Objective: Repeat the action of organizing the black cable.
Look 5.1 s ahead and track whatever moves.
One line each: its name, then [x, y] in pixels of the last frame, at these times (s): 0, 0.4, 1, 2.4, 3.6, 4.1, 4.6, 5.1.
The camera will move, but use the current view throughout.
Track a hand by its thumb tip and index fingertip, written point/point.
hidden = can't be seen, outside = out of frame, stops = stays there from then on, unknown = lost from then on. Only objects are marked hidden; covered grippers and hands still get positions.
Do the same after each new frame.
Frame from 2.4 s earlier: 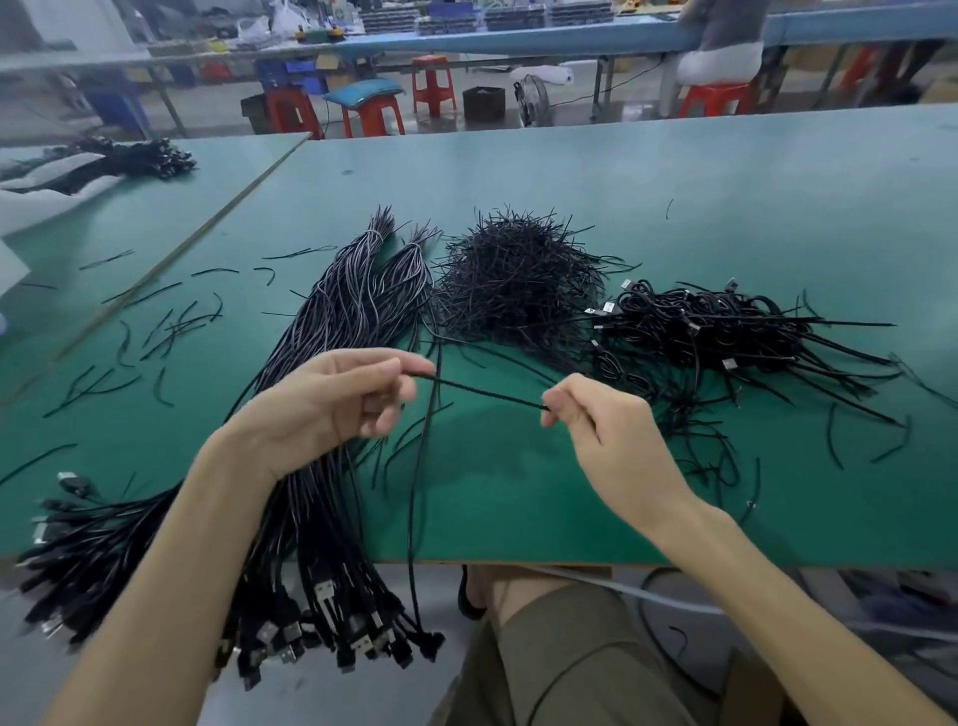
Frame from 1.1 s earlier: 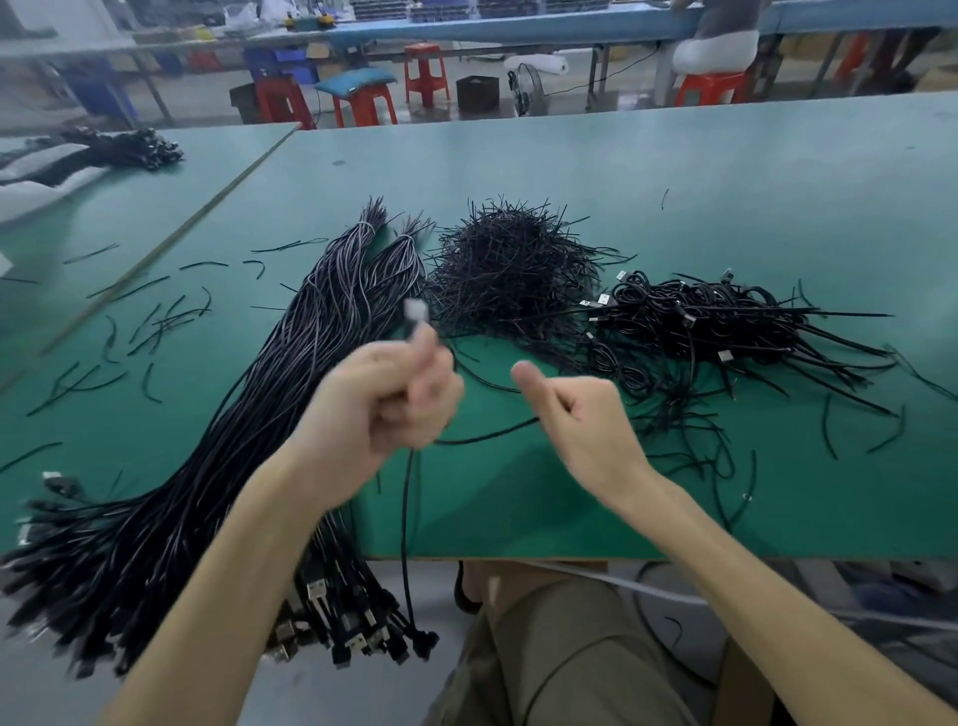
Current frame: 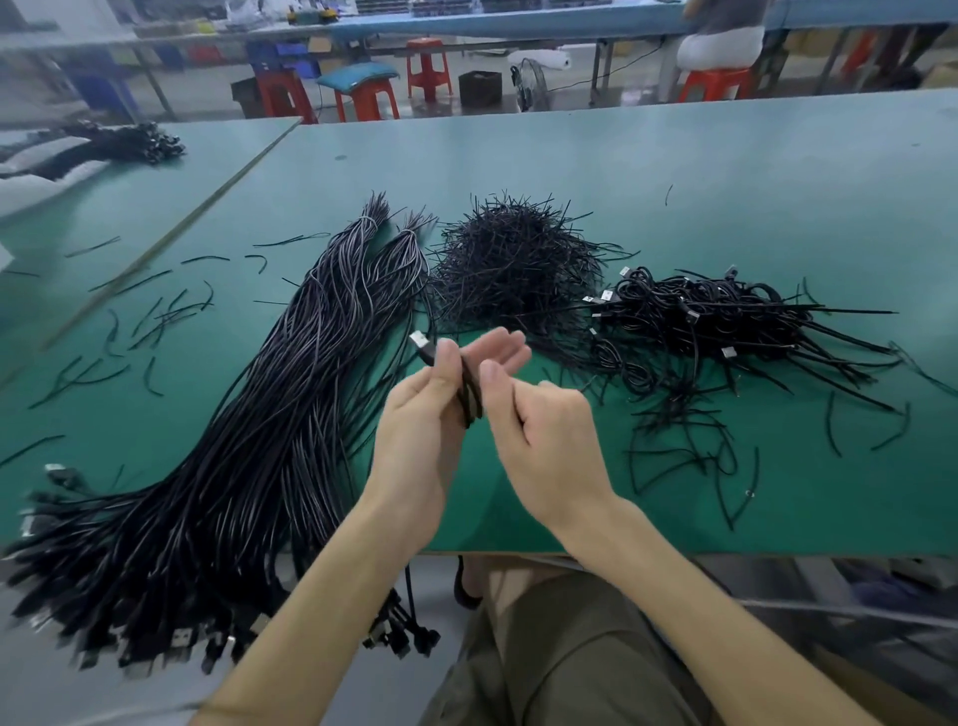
black USB cable: [464, 389] [457, 394] [472, 408] [470, 404] [466, 424] [448, 442] [454, 460] [483, 449]
left hand: [456, 346]/[506, 347] [440, 335]/[463, 365] [494, 398]/[510, 433] [464, 368]/[487, 419] [452, 378]/[451, 429] [451, 402]/[435, 428] [470, 433]/[445, 470] [489, 417]/[455, 470]
right hand: [489, 365]/[515, 435] [456, 421]/[455, 368] [453, 438]/[449, 399] [455, 416]/[464, 361] [512, 452]/[483, 378] [501, 460]/[460, 396] [494, 456]/[471, 459] [453, 465]/[487, 454]

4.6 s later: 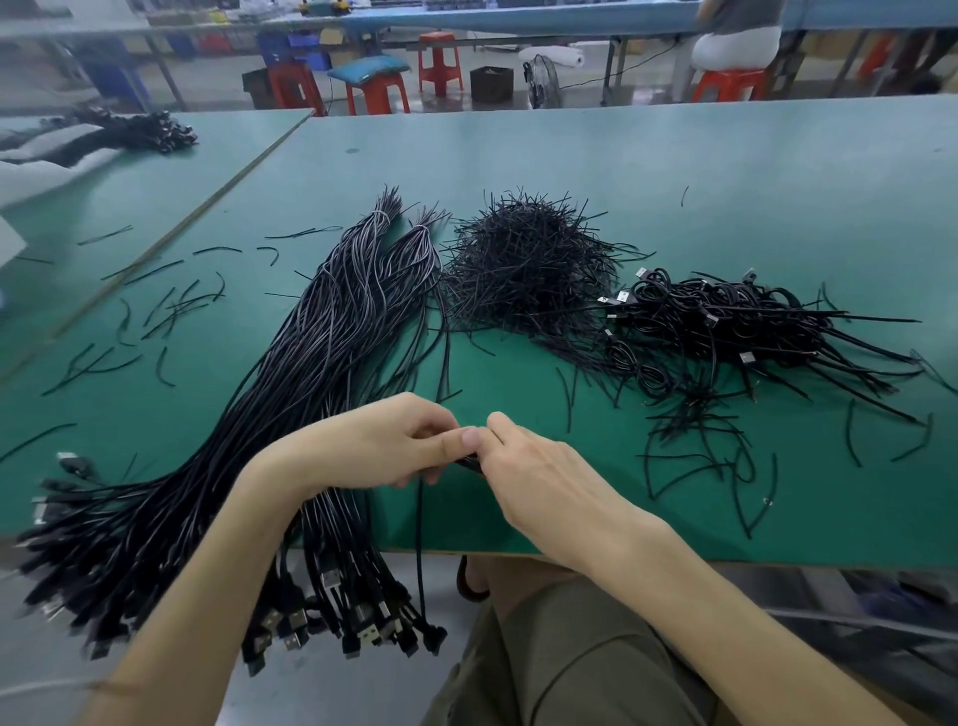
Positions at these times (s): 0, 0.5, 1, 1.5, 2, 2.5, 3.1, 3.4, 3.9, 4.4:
black USB cable: [469, 460] [499, 449] [482, 450] [479, 424] [475, 378] [479, 371] [466, 364] [465, 359] [477, 369] [471, 374]
black twist tie: hidden hidden hidden hidden hidden hidden [501, 283] [465, 367] [468, 378] [462, 388]
left hand: [486, 432]/[459, 469] [506, 417]/[469, 470] [499, 394]/[502, 484] [491, 375]/[443, 440] [474, 344]/[449, 411] [460, 347]/[449, 403] [455, 343]/[438, 402] [458, 342]/[457, 402] [468, 346]/[474, 398] [454, 346]/[458, 411]
right hand: [508, 457]/[485, 459] [468, 464]/[502, 454] [516, 442]/[508, 444] [475, 440]/[485, 421] [474, 381]/[482, 379] [533, 273]/[518, 248] [498, 276]/[510, 271] [464, 368]/[506, 368] [466, 375]/[511, 380] [463, 393]/[490, 360]

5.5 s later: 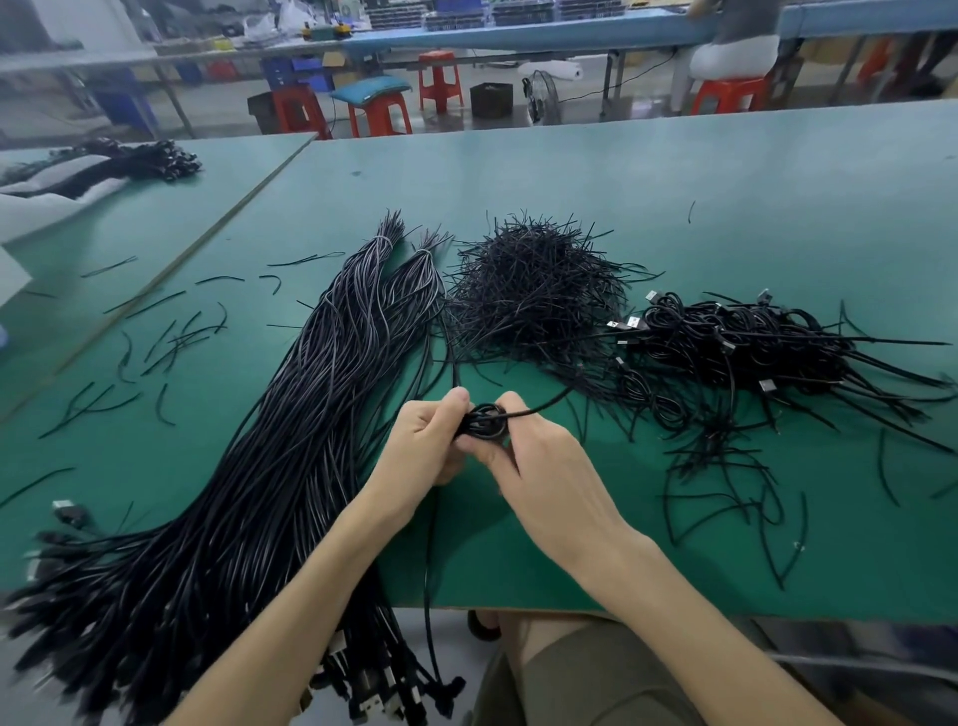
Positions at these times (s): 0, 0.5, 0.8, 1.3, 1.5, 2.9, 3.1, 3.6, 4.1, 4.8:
black USB cable: [474, 422] [468, 412] [476, 409] [463, 419] [462, 416] [483, 445] [490, 423] [509, 408] [485, 470] [479, 451]
black twist tie: [463, 431] [464, 424] [478, 418] [479, 429] [480, 426] [492, 445] [500, 426] [518, 410] [496, 468] [498, 444]
left hand: [460, 390]/[447, 446] [459, 388]/[440, 440] [465, 380]/[484, 423] [484, 403]/[489, 423] [474, 400]/[470, 420] [491, 436]/[495, 457] [498, 419]/[494, 435] [431, 371]/[459, 457] [501, 470]/[512, 480] [453, 425]/[489, 421]
right hand: [459, 434]/[495, 440] [470, 431]/[470, 445] [481, 421]/[481, 456] [485, 432]/[488, 482] [491, 429]/[496, 479] [502, 438]/[518, 492] [507, 431]/[521, 478] [524, 413]/[539, 463] [503, 468]/[521, 502] [510, 438]/[518, 472]

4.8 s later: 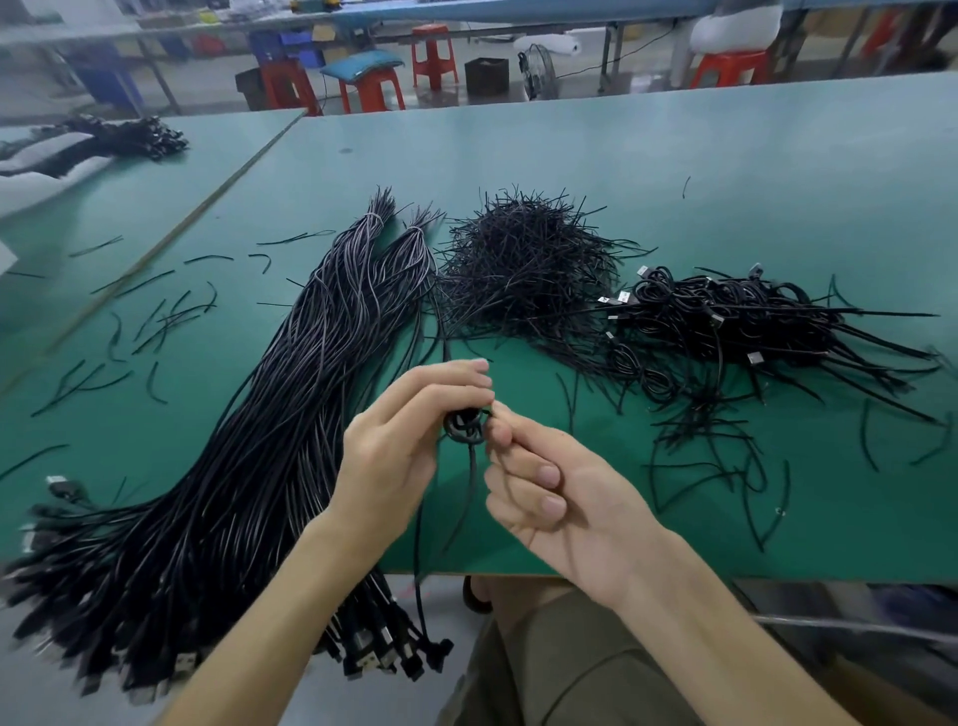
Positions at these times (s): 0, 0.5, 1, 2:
black USB cable: [465, 421] [473, 429] [482, 425] [546, 411]
black twist tie: [485, 413] [488, 429] [497, 428] [537, 428]
left hand: [441, 396]/[477, 392] [439, 367]/[455, 495] [501, 410]/[489, 438] [550, 397]/[542, 413]
right hand: [496, 407]/[503, 438] [501, 424]/[517, 477] [503, 427]/[517, 471] [546, 423]/[543, 395]

